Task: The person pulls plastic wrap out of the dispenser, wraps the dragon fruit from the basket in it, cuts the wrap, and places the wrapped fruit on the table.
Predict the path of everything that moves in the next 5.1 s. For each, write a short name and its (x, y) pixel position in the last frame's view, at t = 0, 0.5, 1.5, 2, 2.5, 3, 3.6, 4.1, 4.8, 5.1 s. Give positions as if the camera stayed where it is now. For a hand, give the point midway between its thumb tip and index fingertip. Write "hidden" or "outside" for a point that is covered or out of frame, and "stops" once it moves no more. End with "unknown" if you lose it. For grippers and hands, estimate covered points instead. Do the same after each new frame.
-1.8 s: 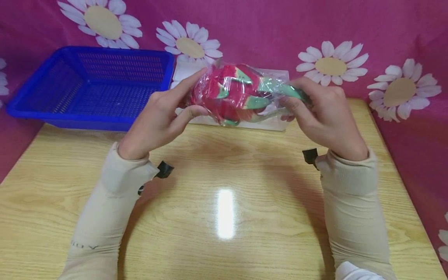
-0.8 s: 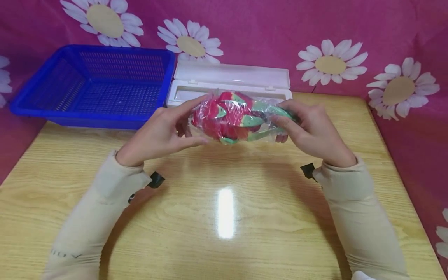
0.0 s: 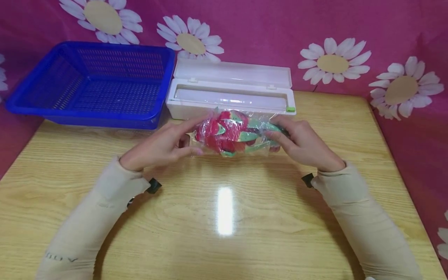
red and green dragon fruit: (234, 133) (232, 141) (232, 147) (234, 150) stops
sheet of clear plastic wrap: (234, 128) (231, 134) (231, 136) (233, 137) (234, 137) stops
left hand: (213, 135) (212, 146) (214, 150) (215, 155) (216, 155) (218, 153) (213, 136) (212, 124) (222, 113) (227, 110)
right hand: (266, 134) (264, 142) (261, 152) (262, 157) (264, 157) (267, 155) (273, 145) (283, 130) (288, 111) (285, 109)

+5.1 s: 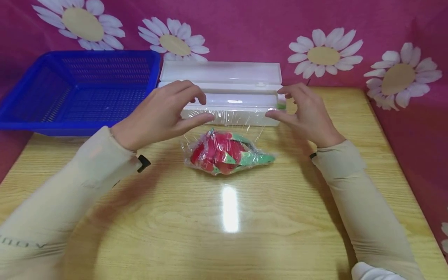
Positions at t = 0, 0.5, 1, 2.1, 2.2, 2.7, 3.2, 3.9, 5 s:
left hand: (211, 112) (219, 102) (224, 96) (244, 91) (247, 91) (261, 90) (274, 98) (285, 108) (279, 107)
right hand: (275, 107) (273, 106) (276, 105) (277, 115) stops

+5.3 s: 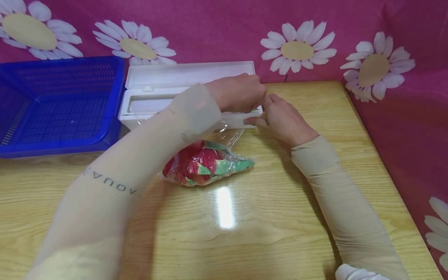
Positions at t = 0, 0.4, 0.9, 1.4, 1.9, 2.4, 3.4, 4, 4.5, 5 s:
left hand: (253, 108) (249, 108) (244, 108) (243, 110) (243, 111) (239, 111) (211, 112) (188, 112) (166, 115) (144, 116)

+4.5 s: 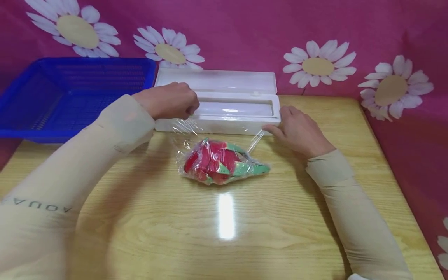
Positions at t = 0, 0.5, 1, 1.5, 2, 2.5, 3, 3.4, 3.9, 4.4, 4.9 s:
left hand: (191, 116) (172, 115) (163, 115) (160, 113) (163, 115) (177, 126) (178, 142) (180, 134) (183, 125) (186, 123) (190, 128)
right hand: (274, 126) (274, 125) (274, 126) (273, 124) (273, 124) (273, 131) (268, 129) (266, 132) (263, 134) (263, 130) (259, 134)

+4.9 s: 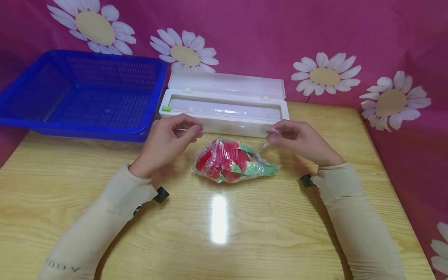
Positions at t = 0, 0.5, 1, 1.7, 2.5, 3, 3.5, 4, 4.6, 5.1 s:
left hand: (205, 129) (204, 133) (205, 142) (212, 160) (216, 154) (219, 148) (225, 153) (227, 153) (206, 149) (206, 164)
right hand: (269, 137) (273, 134) (273, 143) (267, 165) (258, 166) (253, 151) (247, 155) (249, 153) (255, 161) (257, 163)

